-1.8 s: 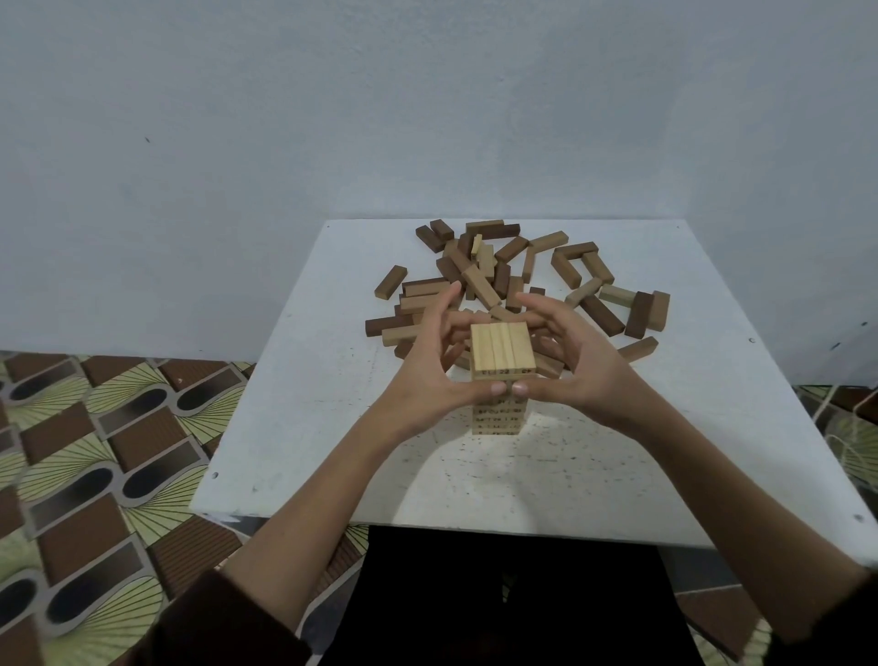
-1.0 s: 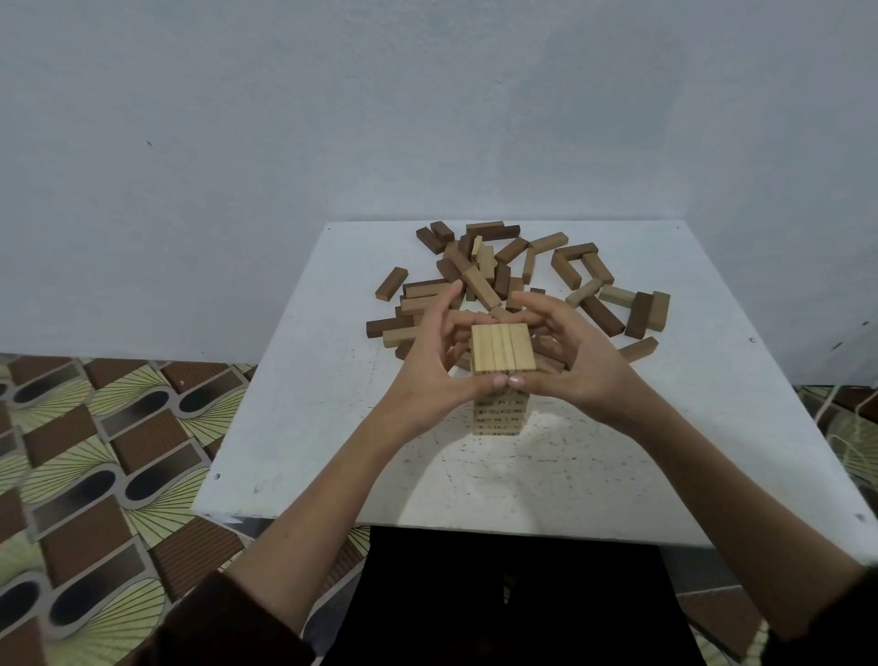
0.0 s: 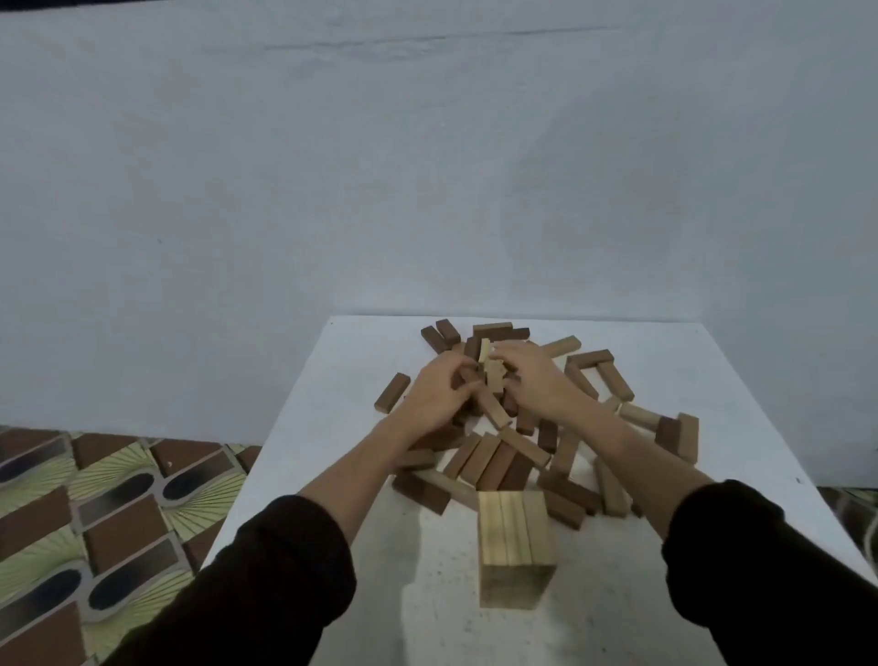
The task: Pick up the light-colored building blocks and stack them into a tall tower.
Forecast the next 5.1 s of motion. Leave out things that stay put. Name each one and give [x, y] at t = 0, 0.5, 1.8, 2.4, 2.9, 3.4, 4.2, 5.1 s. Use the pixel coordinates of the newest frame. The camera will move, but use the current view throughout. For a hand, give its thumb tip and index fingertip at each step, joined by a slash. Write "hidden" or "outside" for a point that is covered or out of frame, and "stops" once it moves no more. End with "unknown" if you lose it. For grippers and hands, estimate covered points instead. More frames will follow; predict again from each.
light wooden block: [484, 350] [484, 347] [448, 309] [327, 453] [347, 548] [341, 552] [370, 553] [370, 551]
light wooden block: [494, 375] [494, 375] [461, 332] [339, 483] [355, 530] [361, 542] [363, 536] [369, 533]
light wooden block: hidden hidden [467, 311] [354, 456] [369, 534] [379, 536] [365, 519] [368, 519]
left hand: [474, 382]/[479, 368] [486, 344]/[476, 350] [456, 312]/[450, 306] [341, 455]/[347, 440] [349, 520]/[356, 510] [316, 546]/[350, 532] [376, 559]/[356, 505] [366, 563]/[346, 488]
right hand: [510, 380]/[490, 360] [520, 352]/[515, 357] [463, 308]/[463, 310] [365, 471]/[368, 450] [390, 545]/[368, 519] [371, 535]/[382, 514] [421, 548]/[390, 496] [409, 539]/[390, 500]

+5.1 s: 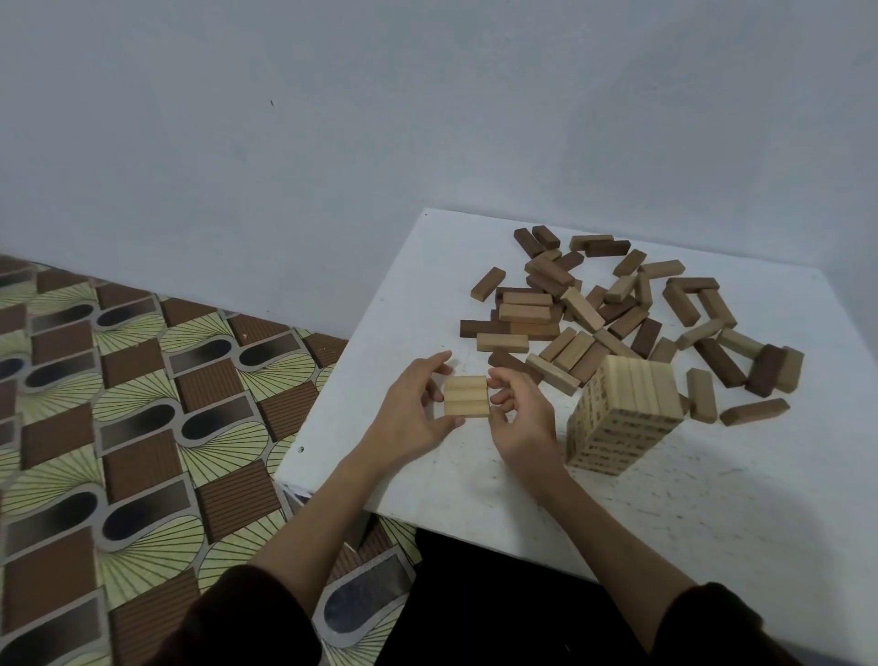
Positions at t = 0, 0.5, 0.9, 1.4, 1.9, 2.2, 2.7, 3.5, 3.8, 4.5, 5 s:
light wooden block: [466, 409] [466, 409] [466, 408] [461, 403] [506, 344] [641, 359] [663, 395] [654, 400] stops
light wooden block: [466, 395] [466, 395] [466, 394] [459, 391] [502, 327] [639, 340] [663, 375] [656, 380] stops
light wooden block: [466, 383] [466, 383] [466, 382] [457, 379] [497, 310] [635, 322] [661, 359] [654, 362] stops
left hand: [461, 419]/[451, 353] [471, 415]/[454, 352] [473, 416]/[457, 348] [475, 410]/[448, 338] [510, 357]/[493, 254] [630, 374]/[624, 260] [666, 412]/[660, 290] [643, 415]/[623, 294] [647, 418]/[622, 302] [647, 443]/[604, 338] [649, 439]/[605, 334]
right hand: [501, 408]/[488, 372] [501, 406]/[488, 371] [501, 407]/[488, 371] [492, 393]/[483, 359] [507, 344]/[485, 271] [626, 374]/[632, 281] [658, 408]/[658, 321] [643, 413]/[646, 321] [643, 414]/[645, 328] [641, 421]/[672, 342] [636, 401]/[669, 339]

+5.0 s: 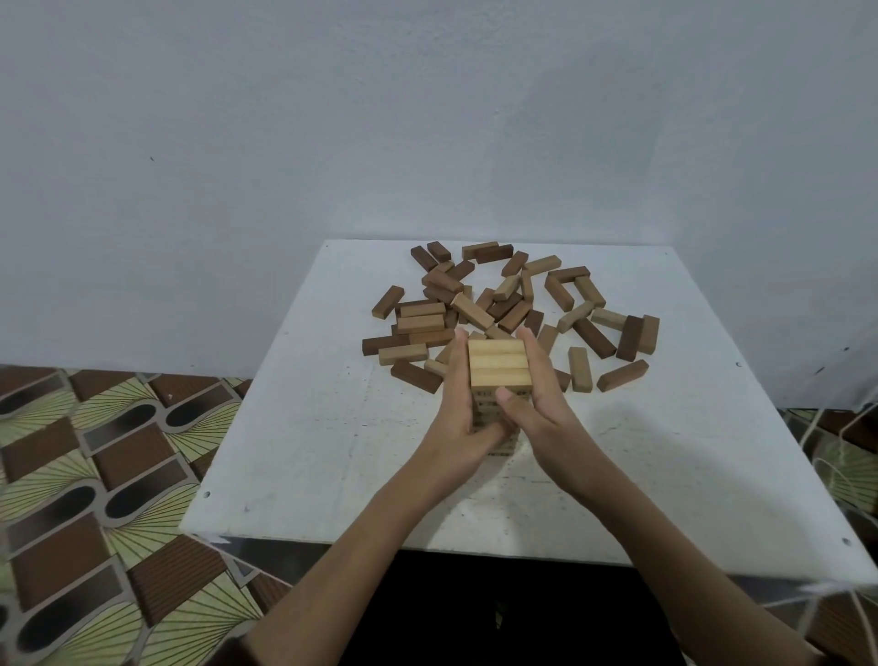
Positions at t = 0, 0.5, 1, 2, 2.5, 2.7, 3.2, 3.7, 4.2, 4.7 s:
left hand: [512, 413]/[465, 329] [505, 402]/[453, 312] [507, 397]/[463, 306] [517, 403]/[465, 317] [525, 415]/[510, 327] [504, 419]/[465, 330] [502, 418]/[464, 330] [502, 421]/[462, 333] [495, 455]/[477, 383] [489, 453]/[488, 386]
right hand: [494, 382]/[518, 324] [501, 398]/[522, 310] [507, 397]/[513, 314] [492, 400]/[510, 318] [473, 401]/[494, 350] [487, 403]/[501, 328] [489, 385]/[514, 323] [486, 387]/[509, 323] [523, 453]/[519, 382] [494, 460]/[501, 377]

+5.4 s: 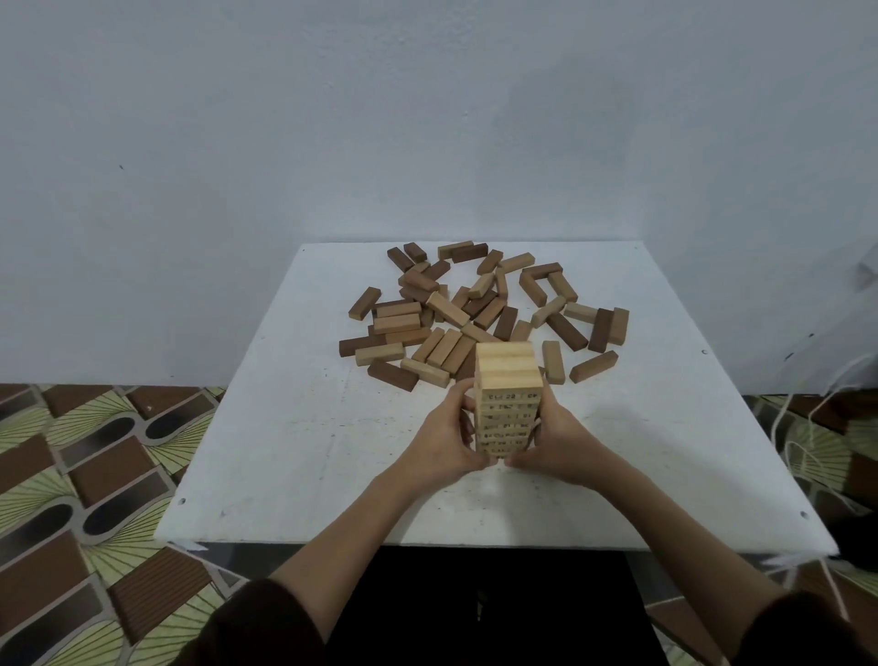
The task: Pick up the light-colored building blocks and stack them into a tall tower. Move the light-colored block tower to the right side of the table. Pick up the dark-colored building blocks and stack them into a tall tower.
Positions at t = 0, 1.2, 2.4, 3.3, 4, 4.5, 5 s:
light wooden block tower: [506, 406] [704, 368] [677, 290] stops
light wooden block: [512, 380] [728, 344] [698, 262] [706, 254] stops
light wooden block: [508, 364] [723, 330] [693, 252] [699, 245] stops
light wooden block: [505, 349] [721, 315] [690, 241] stops
medium brown wooden block: hidden [505, 377] [505, 377] [505, 377] [494, 399] [498, 409] [460, 440]
dark brown wooden block: [524, 367] [524, 367] [524, 367] [524, 367] [497, 383] [505, 393] [479, 438]
tan wooden block: [553, 361] [553, 361] [553, 361] [553, 361] [553, 361] [520, 382] [498, 434]
left hand: [503, 455]/[492, 385] [667, 419]/[646, 349] [667, 356]/[633, 299] [637, 365]/[628, 308] [471, 404]/[484, 369] [519, 429]/[492, 380] [471, 467]/[472, 415]
right hand: [501, 454]/[506, 373] [681, 425]/[685, 366] [659, 346]/[659, 294] [682, 357]/[712, 320] [507, 395]/[497, 387] [537, 414]/[520, 385] [495, 463]/[488, 383]

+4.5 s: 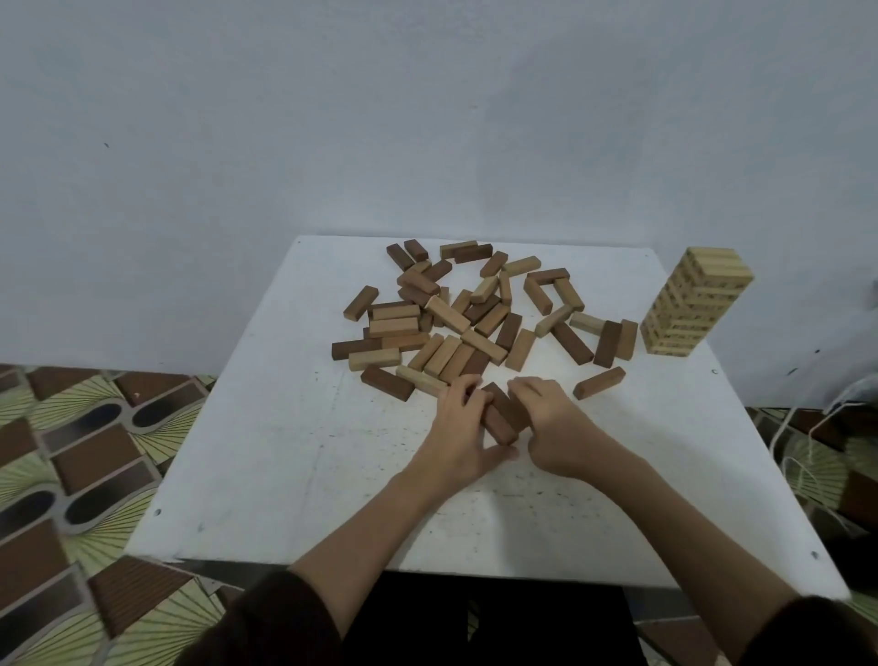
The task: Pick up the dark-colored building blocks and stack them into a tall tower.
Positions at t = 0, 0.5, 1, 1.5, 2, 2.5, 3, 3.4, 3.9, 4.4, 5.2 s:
medium brown wooden block: [498, 424] [456, 458] [454, 463] [451, 474] [451, 474] [451, 474] [451, 474] [451, 474] [451, 474] [451, 474] hidden
dark brown wooden block: [506, 408] [477, 457] [475, 464] [470, 478] [470, 478] [470, 478] [470, 478] [470, 478] [470, 478] [470, 478] hidden
tan wooden block: [523, 397] [497, 456] [497, 466] [476, 478] [476, 478] [476, 478] [476, 478] [476, 478] [476, 478] [476, 478] hidden
tan wooden block: [375, 358] [375, 358] [375, 358] [375, 358] [362, 366] [351, 385] [365, 404] [367, 422] [373, 422] [451, 444] [466, 465]
dark brown wooden block: [387, 383] [387, 383] [387, 383] [387, 383] [387, 383] [376, 387] [378, 391] [370, 405] [372, 404] [449, 424] [466, 445]
tan wooden block: [420, 380] [420, 380] [420, 380] [420, 380] [409, 377] [393, 384] [381, 375] [368, 390] [370, 389] [447, 406] [466, 427]
left hand: [519, 447]/[493, 393] [467, 487]/[471, 431] [477, 502]/[470, 410] [426, 436]/[413, 401] [354, 399]/[356, 367] [360, 397]/[341, 411] [337, 432]/[335, 366] [371, 437]/[346, 358] [375, 439]/[346, 357] [449, 458]/[431, 359] [468, 484]/[458, 384]
right hand: [539, 433]/[521, 399] [492, 484]/[488, 398] [477, 493]/[480, 405] [480, 423]/[487, 375] [417, 373]/[420, 382] [369, 405]/[396, 383] [364, 416]/[388, 354] [378, 435]/[383, 358] [383, 435]/[383, 354] [460, 456]/[452, 370] [469, 481]/[464, 389]

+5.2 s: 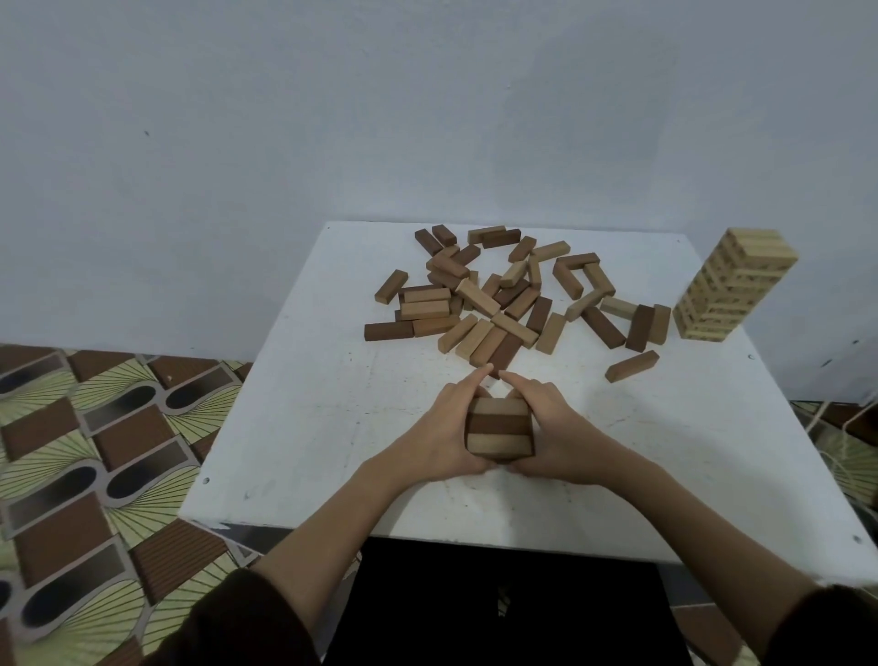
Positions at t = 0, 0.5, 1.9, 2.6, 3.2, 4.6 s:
left hand: [502, 462]/[491, 364] [501, 471]/[463, 359] [520, 480]/[459, 375] [519, 478]/[459, 375] [519, 475]/[460, 376] [493, 463]/[488, 351]
right hand: [502, 459]/[497, 369] [493, 461]/[510, 360] [505, 455]/[527, 385] [513, 449]/[529, 387] [512, 448]/[528, 386] [502, 455]/[489, 369]

